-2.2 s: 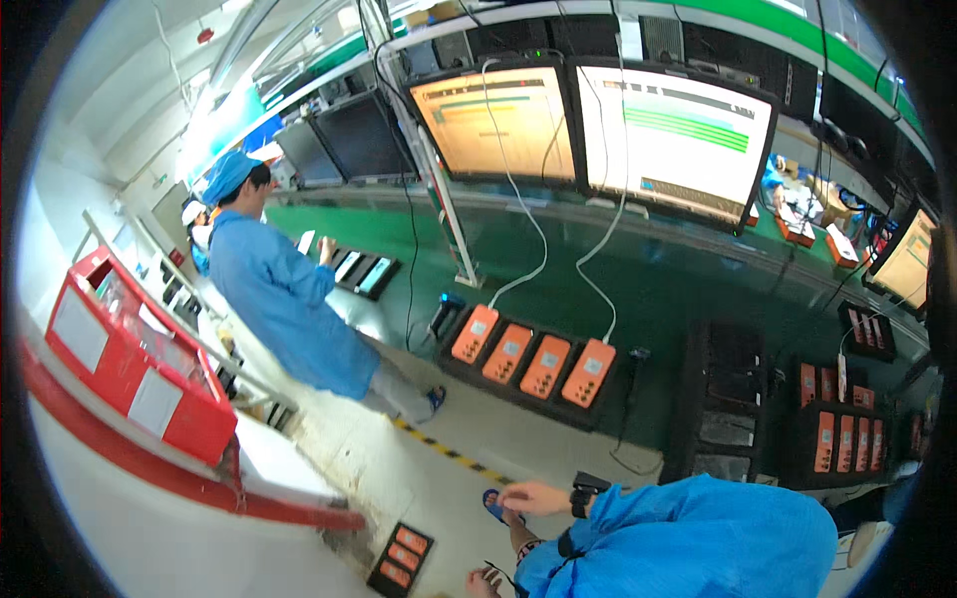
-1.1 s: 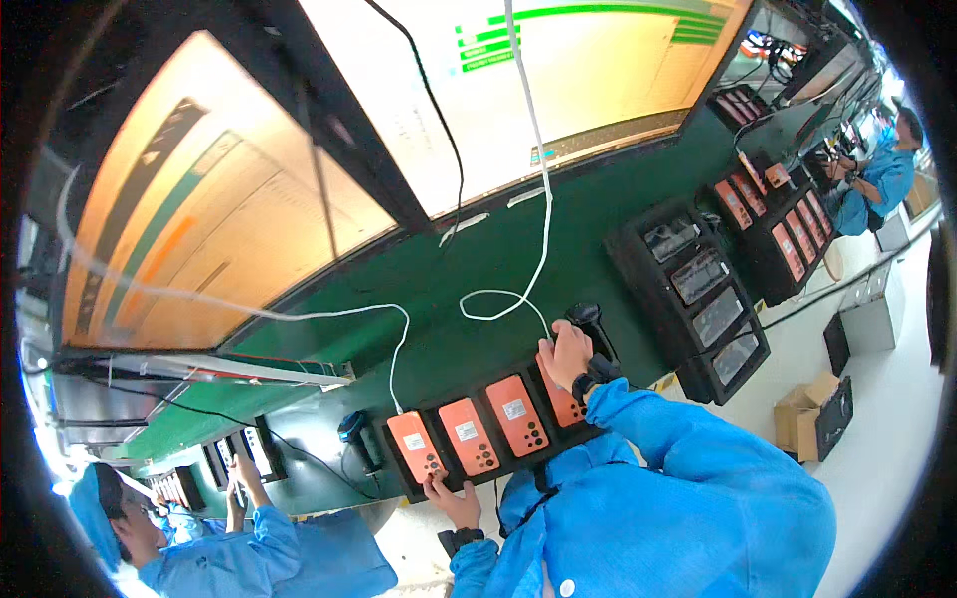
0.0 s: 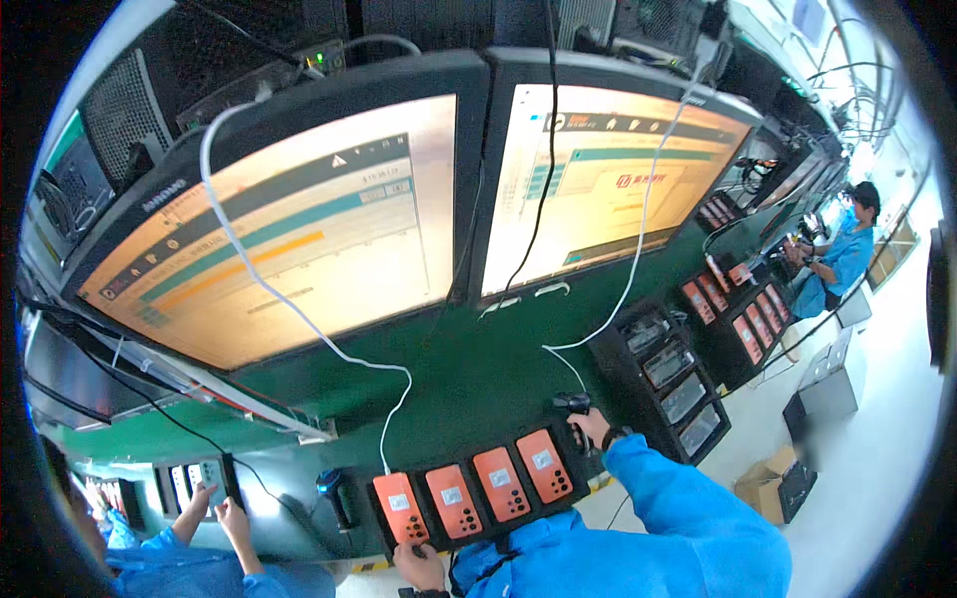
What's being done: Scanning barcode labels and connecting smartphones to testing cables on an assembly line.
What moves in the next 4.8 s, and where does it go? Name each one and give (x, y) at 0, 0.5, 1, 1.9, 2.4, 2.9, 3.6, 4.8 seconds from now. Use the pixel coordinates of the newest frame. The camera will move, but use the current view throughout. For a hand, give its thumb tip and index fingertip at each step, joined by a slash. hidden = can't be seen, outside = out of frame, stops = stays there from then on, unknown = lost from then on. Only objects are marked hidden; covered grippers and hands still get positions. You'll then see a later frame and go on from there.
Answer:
orange smartphone with label: (501, 483) (501, 483) (501, 483) (516, 492) (522, 495) (510, 483) (504, 463) (504, 463)
black barcode scanner: (574, 414) (544, 483) (593, 436) (584, 417) stops
white USB cable: (630, 284) (630, 284) (630, 284) (484, 337) (582, 314) (547, 311) (517, 327) (517, 327)
white USB cable: (307, 318) (307, 318) (307, 318) (307, 318) (307, 318) (307, 318) (307, 318) (350, 379)
left hand: (423, 543)/(410, 534) (447, 502)/(426, 487) (483, 493)/(472, 482) (506, 495)/(498, 481) (514, 499)/(508, 488) (481, 491)/(467, 477) (419, 500)/(395, 486) (348, 492)/(324, 481)
right hand: (573, 419)/(576, 421) (537, 496)/(541, 492) (582, 448)/(590, 440) (523, 466)/(519, 463) (525, 480)/(523, 477) (503, 451)/(502, 448) (453, 477)/(465, 458) (456, 525)/(461, 498)

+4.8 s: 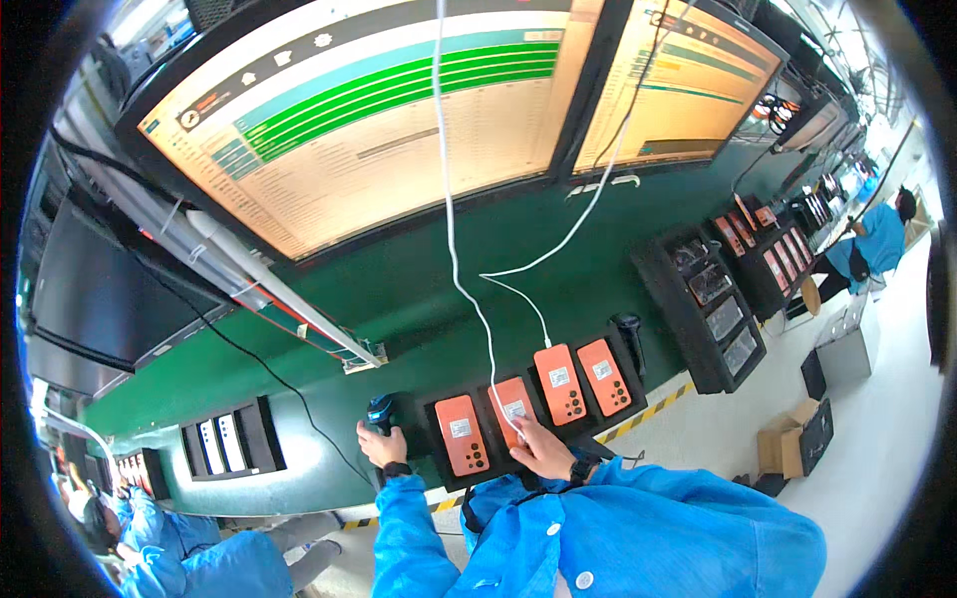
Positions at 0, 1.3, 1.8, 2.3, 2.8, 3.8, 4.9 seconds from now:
black and blue barcode scanner: (381, 419) (493, 437) (490, 432) (490, 434) (489, 433) (486, 436) (429, 425)
white USB cable: (452, 247) (449, 210) (451, 187) (455, 193) (455, 194) (460, 216) (462, 199)
left hand: (394, 431)/(368, 422) (501, 457)/(492, 454) (501, 452)/(489, 439) (497, 452)/(493, 452) (496, 451)/(492, 453) (501, 457)/(495, 454) (443, 441)/(434, 435)
right hand: (514, 451)/(517, 423) (524, 420)/(532, 413) (526, 416)/(525, 402) (528, 415)/(525, 401) (529, 418)/(530, 410) (533, 413)/(530, 405) (511, 409)/(523, 402)

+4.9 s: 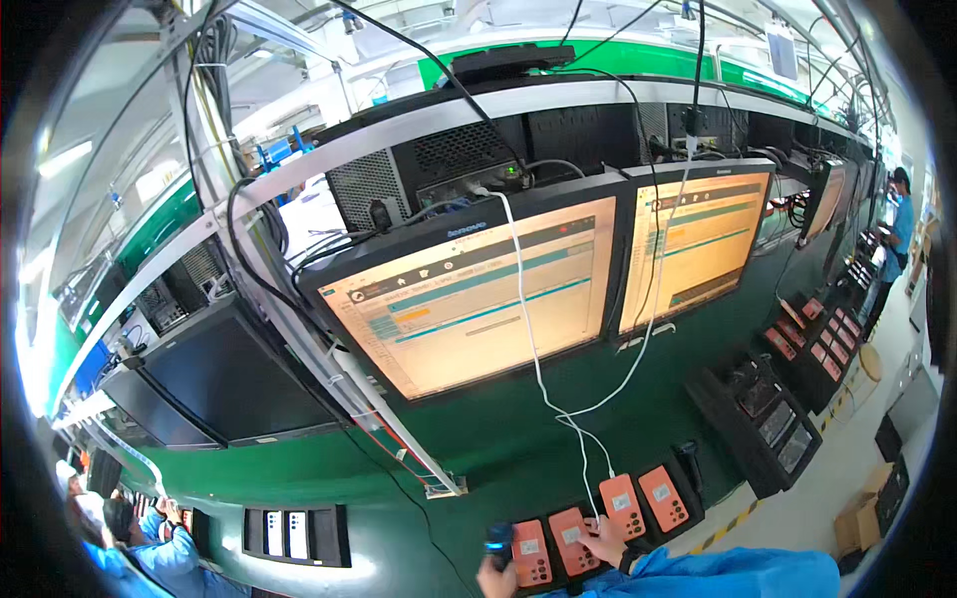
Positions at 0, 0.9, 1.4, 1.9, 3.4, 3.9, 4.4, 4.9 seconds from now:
orange smartphone with label: (573, 540) (589, 553) (585, 553) (567, 520) stops
black and blue barcode scanner: (499, 546) (458, 533) (458, 533) (458, 533) hidden hidden hidden hidden
white USB cable: (535, 359) (551, 381) (548, 386) (451, 381) hidden hidden hidden hidden
white USB cable: hidden hidden hidden (819, 202) (819, 202) (819, 202) (809, 238) (818, 239)
left hand: (511, 561)/(502, 556) (581, 555)/(577, 548) (574, 553)/(573, 545) (617, 548)/(615, 538) (848, 380)/(845, 382) (825, 351)/(819, 347) (813, 357)/(800, 351) (815, 357)/(802, 352)
right hand: (577, 535)/(589, 529) (591, 533)/(589, 531) (590, 537)/(588, 528) outside (851, 425)/(848, 429) (846, 301)/(844, 305) (764, 312)/(761, 308) (772, 303)/(773, 306)

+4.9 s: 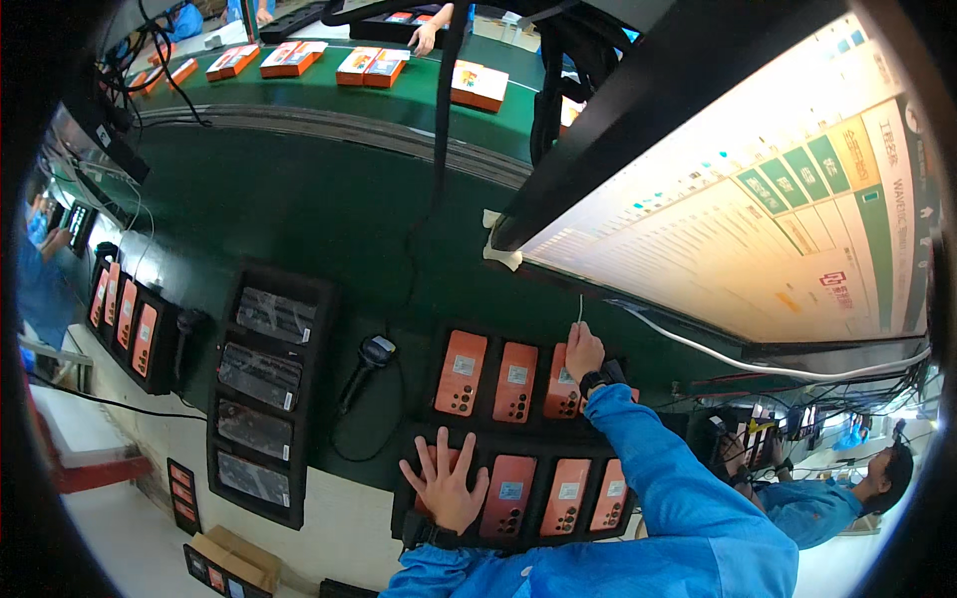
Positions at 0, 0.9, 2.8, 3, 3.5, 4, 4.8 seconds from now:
white USB cable: (718, 356) (625, 257) (663, 284) (701, 289) (686, 275) (669, 389) (740, 315)
black barcode scanner with sticker: (369, 363) (369, 363) (364, 392) (377, 397) stops
orange smartphone with label: (437, 478) (437, 478) (437, 478) (447, 475) (438, 490) (459, 522) (444, 469)
left hand: (483, 472)/(470, 439) (462, 456)/(449, 423) (367, 397)/(354, 381) (431, 454)/(421, 430) (420, 442)/(418, 428) (447, 498)/(448, 483) (425, 442)/(405, 416)
right hand: (575, 325)/(577, 332) (540, 442)/(519, 444) (515, 461)/(494, 458) (519, 466)/(498, 460) (481, 462)/(471, 449) (474, 493)/(469, 485) (659, 421)/(647, 421)

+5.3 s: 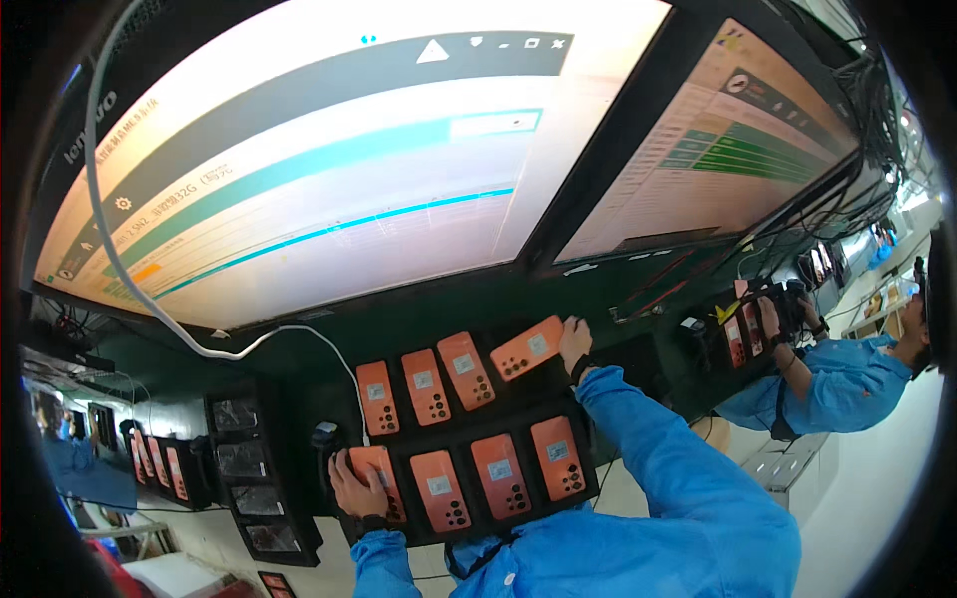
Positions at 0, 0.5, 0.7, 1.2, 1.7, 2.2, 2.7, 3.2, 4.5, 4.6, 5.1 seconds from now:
orange smartphone with label: (529, 347) (525, 363) (520, 365) (503, 309) (596, 276) stops
black foam tray of orange phones: (447, 381) (447, 381) (448, 385) (427, 327) (514, 276) stops
black barcode scanner with sticker: (586, 401) (586, 401) (586, 401) (586, 401) (585, 395) (602, 429) (594, 479) (587, 473) (589, 412) (577, 415) (636, 408)
left hand: (364, 467)/(341, 452) (366, 468)/(344, 454) (365, 472)/(342, 457) (366, 471)/(343, 457) (366, 469)/(343, 455) (363, 466)/(341, 454) (362, 458)/(338, 445) (361, 463)/(337, 450) (542, 469)/(525, 445) (557, 457)/(533, 432) (545, 454)/(535, 430)
right hand: (570, 315)/(573, 320) (528, 311)/(532, 303) (530, 349)/(550, 346) (522, 286)/(544, 289) (583, 380)/(600, 379) (597, 428)/(598, 419) (594, 476)/(593, 470) (584, 473)/(581, 467) (580, 418)/(593, 411) (571, 419)/(583, 416) (580, 421)/(577, 422)

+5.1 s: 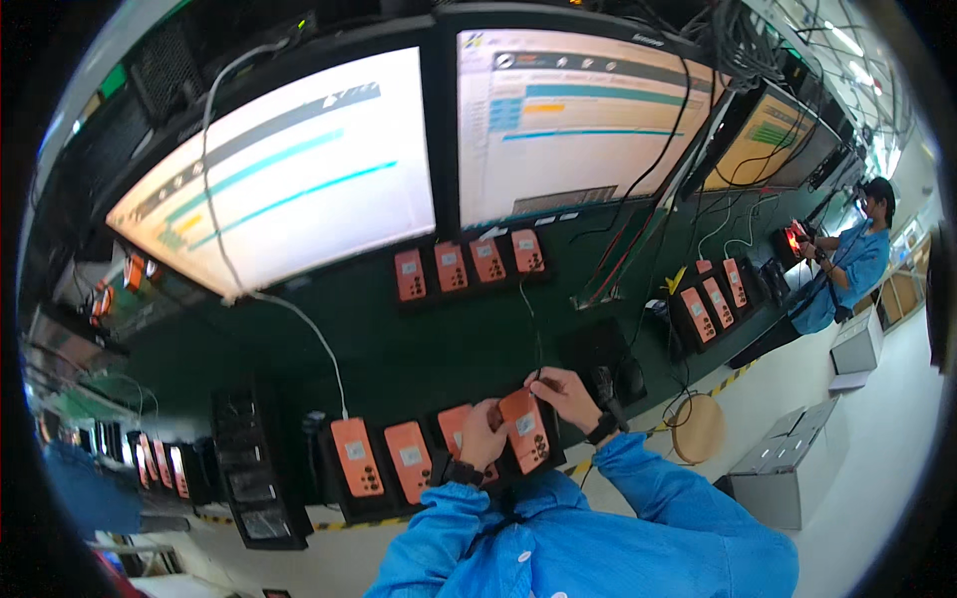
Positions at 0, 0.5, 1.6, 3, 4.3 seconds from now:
white USB cable: hidden hidden hidden (106, 419) (97, 389)
orange smartphone with label: (525, 429) (517, 451) (519, 427) (392, 505) hidden
black USB cable: (531, 311) (518, 318) (490, 277) hidden hidden
left hand: (511, 427)/(500, 405) (515, 442)/(511, 427) (491, 468)/(474, 451) outside (143, 483)/(143, 480)
right hand: (534, 388)/(533, 390) (533, 415)/(530, 409) (507, 375)/(508, 372) (282, 590)/(288, 596) (173, 437)/(180, 441)

